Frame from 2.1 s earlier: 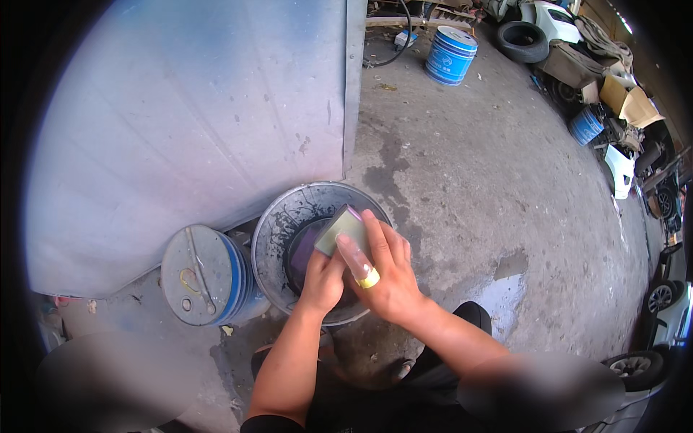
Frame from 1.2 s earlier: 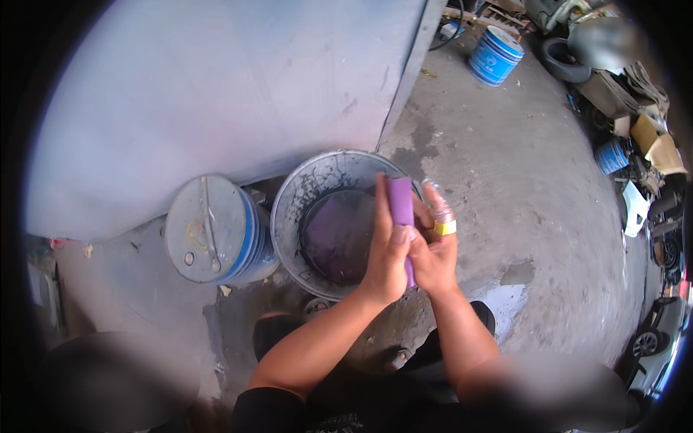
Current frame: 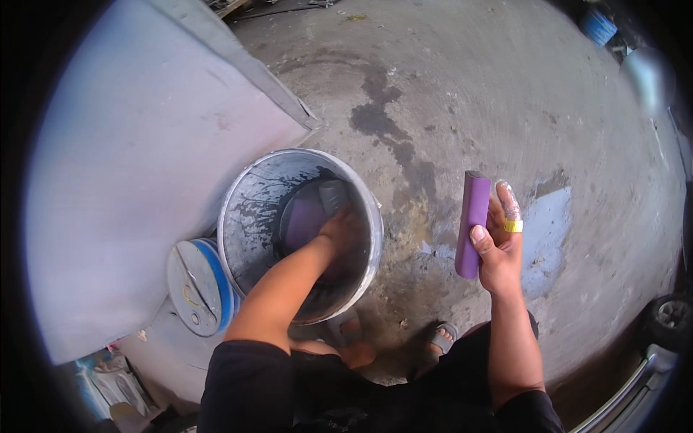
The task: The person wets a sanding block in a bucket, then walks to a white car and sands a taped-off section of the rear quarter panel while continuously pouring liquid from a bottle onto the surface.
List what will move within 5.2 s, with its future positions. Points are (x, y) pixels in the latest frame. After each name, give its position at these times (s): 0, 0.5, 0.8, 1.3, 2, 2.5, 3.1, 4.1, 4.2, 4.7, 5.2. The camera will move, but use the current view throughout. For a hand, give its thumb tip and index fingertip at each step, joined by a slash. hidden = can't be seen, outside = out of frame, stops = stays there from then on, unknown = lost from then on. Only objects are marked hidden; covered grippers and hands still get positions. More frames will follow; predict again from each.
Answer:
purple sanding block: (472, 224) (476, 212) (437, 220) (357, 237) (325, 220) (327, 214) (314, 308) (466, 216) stops
clear plastic bottle with white cap: (335, 201) (322, 224) (294, 231) (311, 223) (323, 233) (328, 228) (315, 253) (329, 213) (328, 217) stops
left hand: (352, 238)/(358, 229) (314, 240)/(317, 209) (311, 251)/(287, 215) (327, 244)/(294, 211) (330, 249)/(307, 213) (339, 244)/(315, 210) (334, 273)/(339, 239) (340, 238)/(314, 210) (340, 239)/(314, 215) (340, 239)/(331, 230) (337, 239)/(328, 232)
right hand: (474, 229)/(497, 185) (475, 210)/(498, 176) (435, 227)/(447, 174) (352, 254)/(351, 160) (317, 228)/(337, 162) (320, 228)/(348, 155) (350, 335)/(294, 289) (461, 233)/(496, 171) (466, 235)/(502, 177) (464, 228)/(500, 176) (463, 226)/(497, 176)

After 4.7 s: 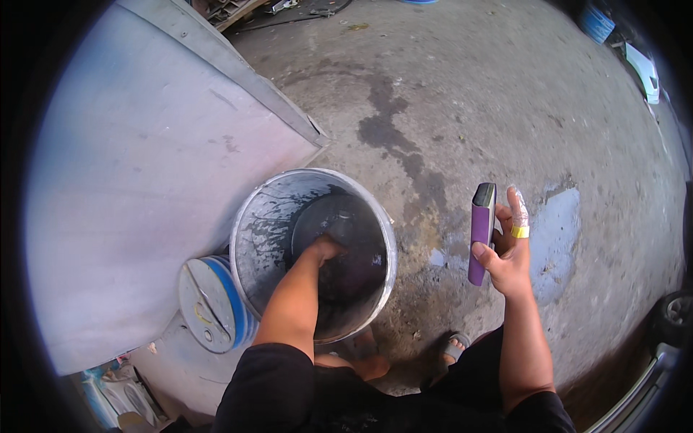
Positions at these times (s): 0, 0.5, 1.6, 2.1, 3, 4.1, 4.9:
purple sanding block: (482, 233) (479, 232) (466, 230) (241, 425) hidden hidden hidden
clear plastic bottle with white cap: (339, 232) (336, 233) (338, 235) (308, 264) hidden hidden hidden
left hand: (350, 254)/(340, 244) (346, 254)/(338, 247) (348, 252)/(338, 238) (320, 296)/(312, 233) unknown
right hand: (474, 246)/(509, 191) (473, 244)/(506, 190) (459, 243)/(494, 188) outside/(170, 333) unknown

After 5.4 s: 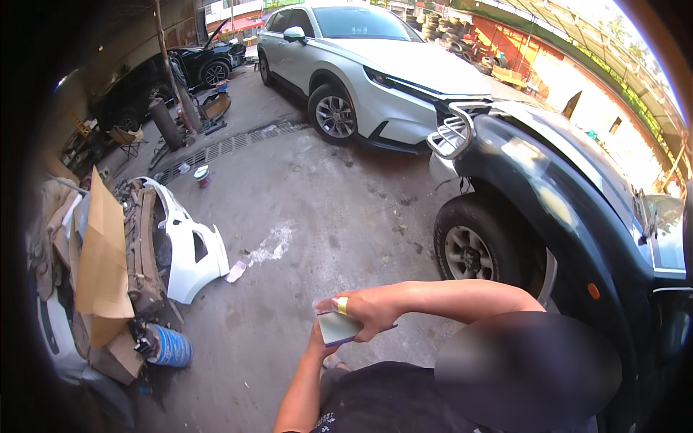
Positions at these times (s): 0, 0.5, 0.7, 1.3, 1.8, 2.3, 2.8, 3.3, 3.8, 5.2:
purple sanding block: (339, 328) (286, 205) (277, 166) (245, 118) (262, 92) (253, 86) (244, 77) (252, 67) (250, 61) (242, 50)
clear plastic bottle with white cap: hidden hidden hidden hidden (239, 98) (236, 77) (232, 72) (237, 65) (237, 65) (242, 54)
left hand: (352, 329)/(345, 314) (302, 231)/(294, 222) (291, 197)/(285, 189) (260, 132)/(255, 128) (243, 96)/(238, 96) (233, 75)/(231, 78) (226, 68)/(227, 70) (231, 62)/(231, 64) (236, 63)/(235, 64) (243, 53)/(243, 53)
right hand: (360, 337)/(319, 305) (295, 219)/(282, 185) (284, 174)/(275, 153) (250, 121)/(242, 112) (264, 87)/(260, 93) (256, 81)/(249, 87) (245, 72)/(242, 77) (254, 64)/(250, 68) (250, 59)/(253, 60) (244, 51)/(242, 48)

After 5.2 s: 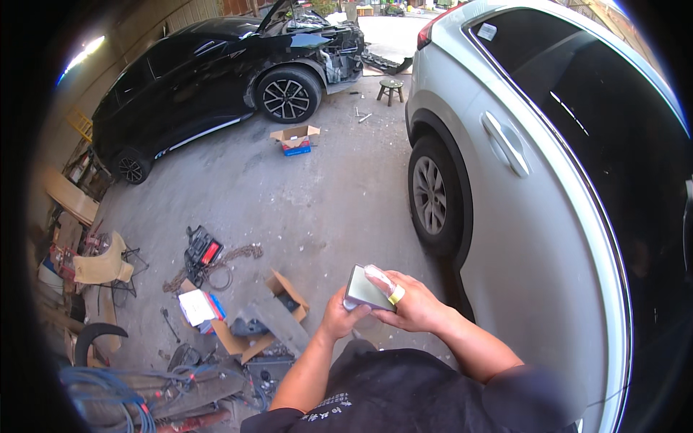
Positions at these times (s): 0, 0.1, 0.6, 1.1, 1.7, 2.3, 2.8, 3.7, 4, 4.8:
purple sanding block: (367, 291) (364, 266) (355, 142) (338, 93) (349, 67) (373, 53) (390, 45) (442, 58) (458, 64) (496, 71)
clear plastic bottle with white cap: (357, 315) (356, 299) (343, 167) (334, 109) (337, 79) (362, 61) (379, 50) (423, 45) (437, 45) (458, 55)
left hand: (369, 307)/(367, 288) (366, 285)/(365, 267) (355, 163)/(354, 154) (340, 100)/(337, 100) (344, 76)/(346, 73) (367, 59)/(370, 56) (384, 49)/(387, 47) (428, 44)/(429, 44) (441, 45)/(442, 45) (460, 53)/(457, 53)
right hand: (377, 314)/(366, 273) (374, 291)/(362, 247) (360, 159)/(354, 133) (342, 102)/(337, 87) (349, 73)/(351, 64) (371, 55)/(377, 51) (387, 47)/(396, 45) (442, 54)/(449, 58) (457, 61)/(465, 65) (495, 69)/(502, 72)

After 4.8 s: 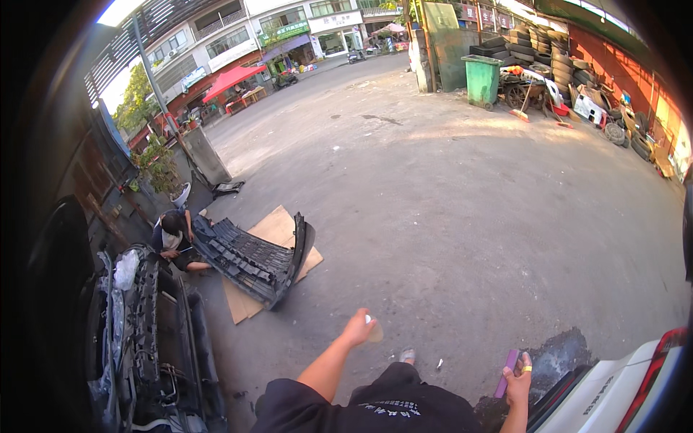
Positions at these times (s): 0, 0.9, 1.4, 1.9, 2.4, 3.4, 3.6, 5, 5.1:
purple sanding block: (507, 373) (554, 290) (589, 280) (609, 266) (635, 268) (675, 282) (675, 290) (661, 276) (660, 276)
clear plastic bottle with white cap: (372, 330) (426, 261) (515, 250) (582, 238) (625, 228) (670, 287) (670, 297) (660, 288) (659, 288)
left hand: (375, 320)/(366, 310) (425, 259)/(413, 252) (504, 221)/(498, 218) (558, 206)/(556, 201) (624, 225)/(626, 221) (670, 287)/(672, 292) (669, 296)/(671, 302) unknown
right hand: (505, 371)/(525, 354) (555, 282)/(564, 288) (591, 273)/(598, 284) (613, 260)/(616, 276) (639, 263)/(639, 282) (677, 280)/(675, 292) (678, 288)/(675, 302) (662, 267)/(656, 274) (662, 268)/(655, 274)

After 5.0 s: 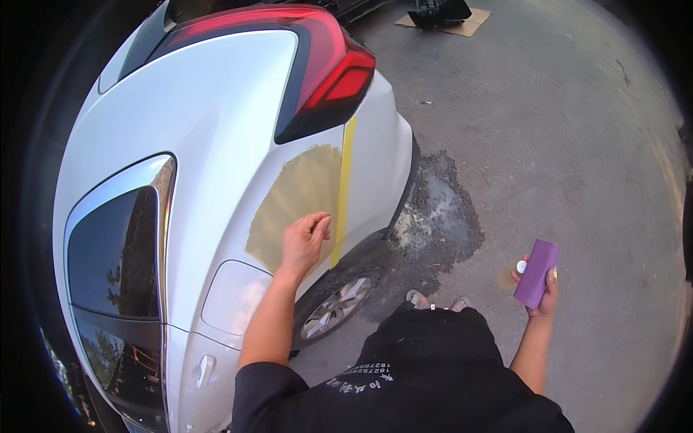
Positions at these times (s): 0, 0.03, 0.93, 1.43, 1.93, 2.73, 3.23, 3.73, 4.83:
purple sanding block: (536, 274) (536, 278) (515, 334) (497, 352) (495, 358) (493, 357) (477, 360) (459, 349) (436, 333)
clear plastic bottle with white cap: (513, 276) (513, 279) (494, 323) (481, 339) (481, 352) (483, 350) (463, 354) (444, 349) (290, 228)
left hand: (324, 223)/(326, 212) (320, 226)/(322, 214) (333, 205)/(340, 167) (322, 244)/(333, 211) (302, 289)/(309, 260) (308, 278)/(320, 251) (299, 302)/(303, 275) (300, 338)/(297, 314) (298, 240)/(296, 210)
right hand: (552, 269)/(539, 250) (551, 273)/(540, 255) (528, 337)/(528, 319) (509, 353)/(510, 335) (506, 357)/(508, 340) (503, 357)/(508, 338) (485, 359)/(490, 340) (465, 348)/(469, 324) (438, 349)/(446, 286)

